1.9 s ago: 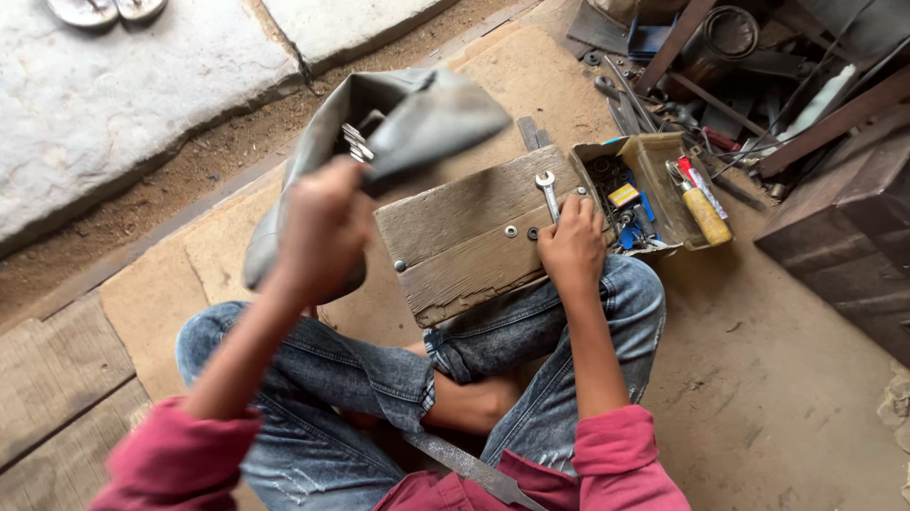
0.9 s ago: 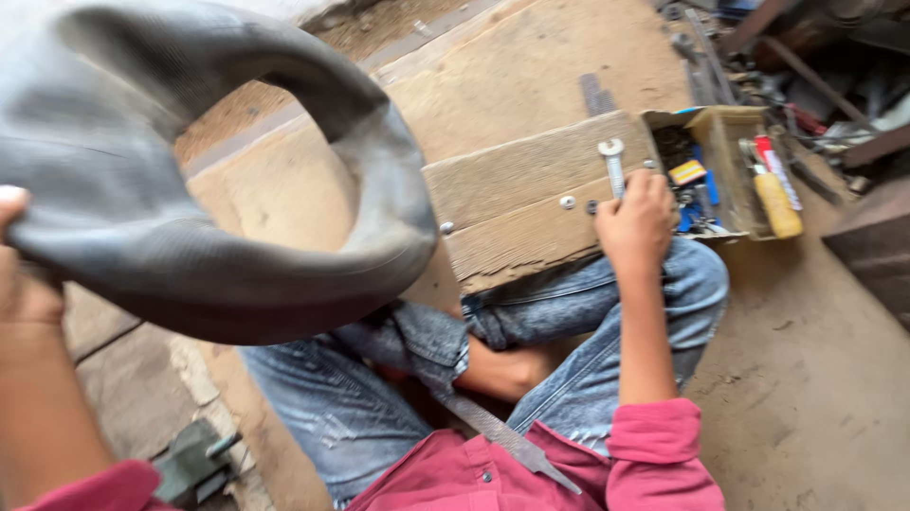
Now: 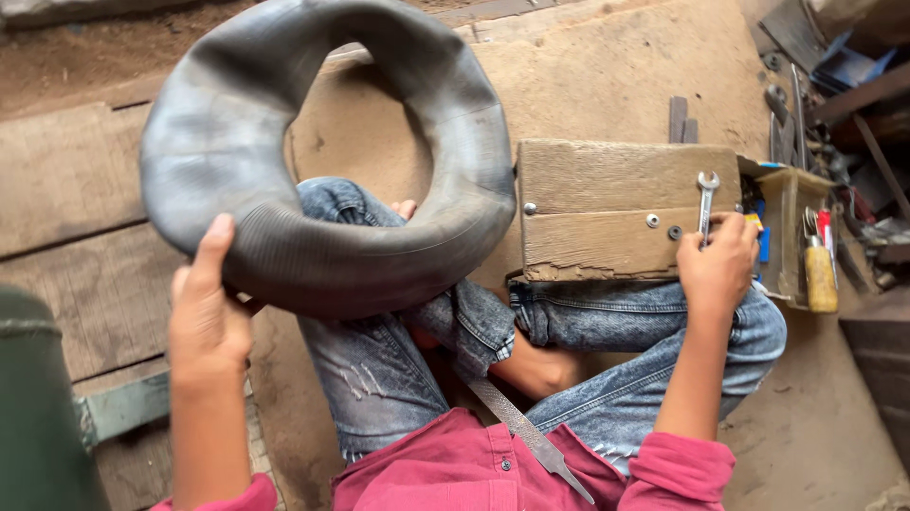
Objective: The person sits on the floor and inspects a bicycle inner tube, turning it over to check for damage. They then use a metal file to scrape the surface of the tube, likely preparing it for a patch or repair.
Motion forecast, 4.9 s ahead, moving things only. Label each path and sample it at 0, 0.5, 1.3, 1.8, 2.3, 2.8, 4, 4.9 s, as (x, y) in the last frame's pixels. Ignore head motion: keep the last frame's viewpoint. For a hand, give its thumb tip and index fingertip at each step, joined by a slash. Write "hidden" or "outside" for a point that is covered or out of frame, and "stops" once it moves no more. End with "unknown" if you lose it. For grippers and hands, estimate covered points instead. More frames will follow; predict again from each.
black rubber inner tube: (330, 156) (324, 163) (322, 165) (311, 179) (310, 187) (346, 173) (281, 79) (788, 128)
left hand: (218, 227)/(225, 224) (238, 246)/(229, 222) (243, 262)/(232, 228) (273, 291)/(261, 261) (292, 300)/(257, 289) (258, 9)/outside outside (534, 217)/(532, 171)
right hand: (697, 236)/(716, 224) (703, 234)/(720, 224) (711, 230)/(726, 220) (420, 335)/(426, 252) (443, 319)/(428, 293) (452, 316)/(439, 296) (514, 243)/(506, 237) outside

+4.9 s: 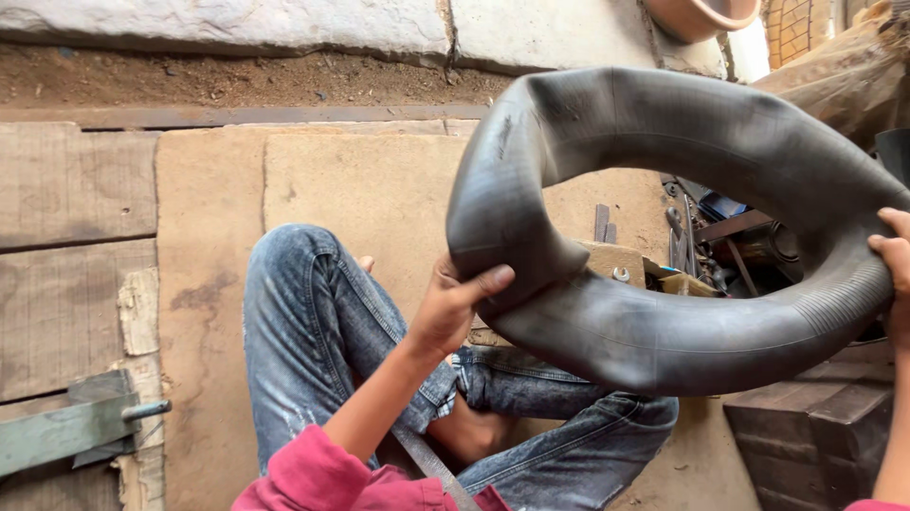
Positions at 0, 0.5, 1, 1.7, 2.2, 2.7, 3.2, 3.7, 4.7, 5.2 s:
black rubber inner tube: (680, 231) (690, 150) (577, 131) (555, 182) (548, 194) (551, 184) (543, 180) (557, 197) (553, 210) (556, 212)
small silver wrench: (621, 298) (621, 298) (621, 298) (637, 317) (659, 298) (655, 301) (654, 300) (658, 312) (665, 320) (672, 325)
left hand: (505, 277)/(504, 241) (544, 170)/(538, 149) (458, 91)/(459, 88) (610, 269)/(604, 263) (589, 307)/(585, 295) (532, 268)/(542, 265) (507, 222)/(506, 226) (528, 276)/(527, 268) (520, 300)/(519, 295) (521, 299)/(524, 295)

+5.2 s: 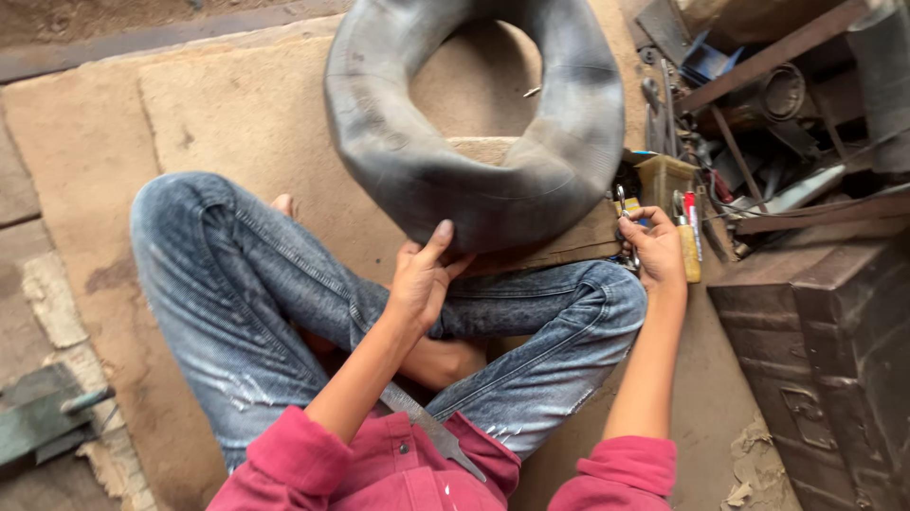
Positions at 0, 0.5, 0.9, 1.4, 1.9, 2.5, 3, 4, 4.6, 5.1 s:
black rubber inner tube: (475, 114) (472, 124) (475, 122) (472, 116) (458, 109) (447, 139) (480, 192) (457, 185) outside outside
small silver wrench: (627, 227) (664, 282) hidden hidden hidden hidden hidden hidden hidden hidden
left hand: (444, 226)/(453, 220) (440, 229)/(449, 221) (442, 229)/(450, 220) (443, 230)/(449, 219) (412, 220)/(432, 222) (301, 182)/(365, 177) (319, 199)/(393, 168) (348, 191)/(387, 178) outside outside
right hand: (624, 221)/(635, 218) (658, 262)/(668, 264) (571, 331)/(578, 330) (672, 276)/(678, 269) (431, 193)/(455, 159) (448, 260)/(462, 240) (514, 267)/(527, 263) (510, 260)/(520, 243) (526, 150)/(678, 96) (396, 170)/(559, 154)

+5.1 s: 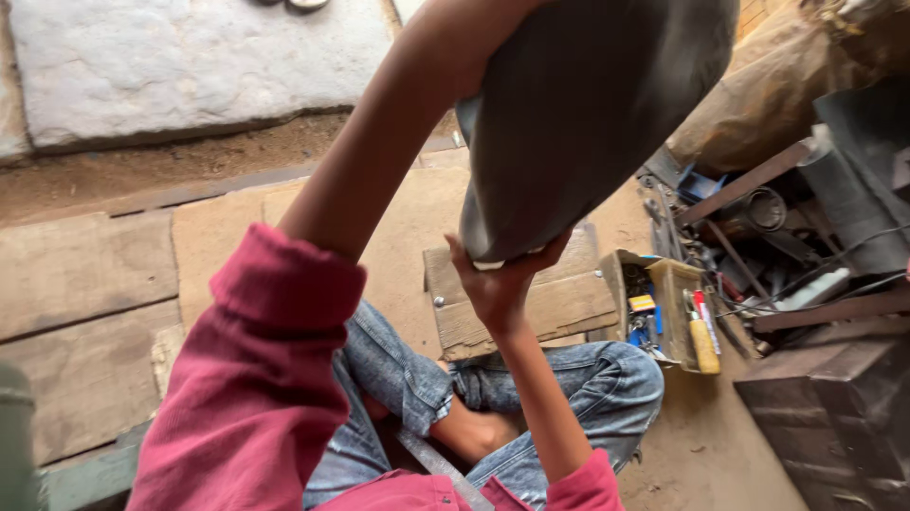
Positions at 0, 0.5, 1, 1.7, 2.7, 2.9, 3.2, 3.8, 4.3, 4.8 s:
black rubber inner tube: (583, 106) (494, 146) (557, 217) (582, 193) (521, 238) (546, 253) (566, 251) (561, 267) (551, 253) (603, 163)
left hand: outside (483, 200)/(493, 119) (469, 430)/(497, 386) (480, 382)/(505, 315) (445, 187)/(504, 133) (550, 232)/(544, 145) (570, 239)/(577, 142) (560, 218)/(567, 138) (535, 4)/(560, 4) (501, 11)/outside
right hand: (448, 243)/(564, 225) (558, 282)/(528, 243) (590, 233)/(552, 159) (719, 221)/(723, 91) (580, 392)/(585, 310) (572, 416)/(576, 342) (568, 408)/(576, 334) (603, 385)/(591, 286) (535, 367)/(535, 293) (554, 282)/(567, 222)

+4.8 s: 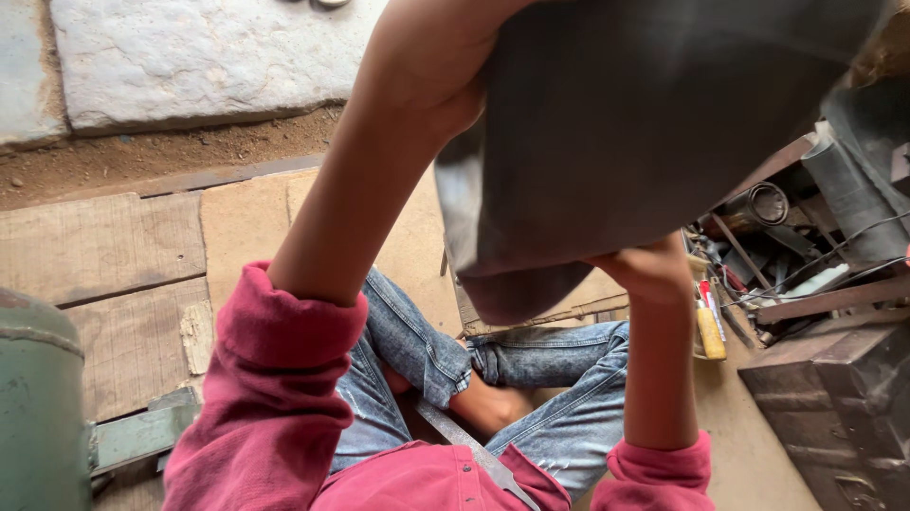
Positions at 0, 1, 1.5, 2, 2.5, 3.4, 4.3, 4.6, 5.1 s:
black rubber inner tube: (626, 135) (607, 192) (615, 237) (612, 232) (645, 183) (582, 176) (579, 209) (584, 215) (575, 234)
left hand: outside (550, 204)/(554, 100) (543, 375)/(584, 242) outside/(590, 6) outside (551, 225)/(541, 112) (576, 315)/(602, 272) (592, 308)/(562, 280) (598, 237)/(565, 203)
right hand: (576, 253)/(589, 197) (797, 149)/(786, 103) (757, 139)/(729, 161) (714, 177)/(743, 191) (800, 154)/(813, 138) (735, 160)/(653, 139) (680, 253)/(657, 226) (674, 282)/(658, 254) (652, 334)/(639, 285)

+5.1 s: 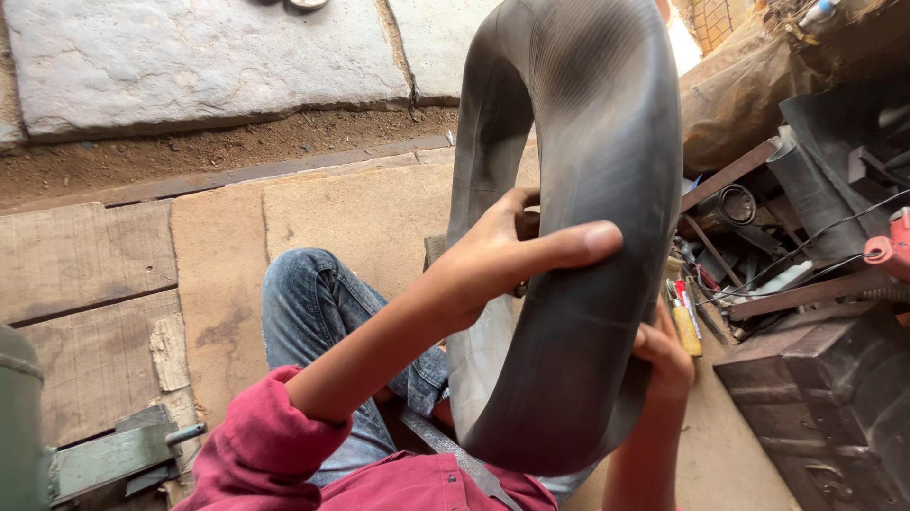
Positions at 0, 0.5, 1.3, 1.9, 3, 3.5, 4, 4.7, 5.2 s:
black rubber inner tube: (566, 234) (595, 250) (617, 225) (612, 107) (539, 164) (536, 170) (540, 172) (528, 189) (508, 193)
left hand: (598, 240)/(555, 204) (637, 343)/(612, 261) (603, 280)/(643, 223) (596, 104)/(610, 83) (518, 303)/(538, 275) (565, 231)/(558, 223) (555, 265)/(554, 244) (540, 240)/(522, 203) (497, 230)/(501, 203)
right hand: (642, 331)/(627, 283) (758, 320)/(697, 301) (730, 214)/(731, 188) (709, 74)/(757, 6) (611, 204)/(582, 189) (595, 224)/(591, 200) (587, 263)/(591, 227) (553, 292)/(563, 259) (524, 297)/(540, 254)

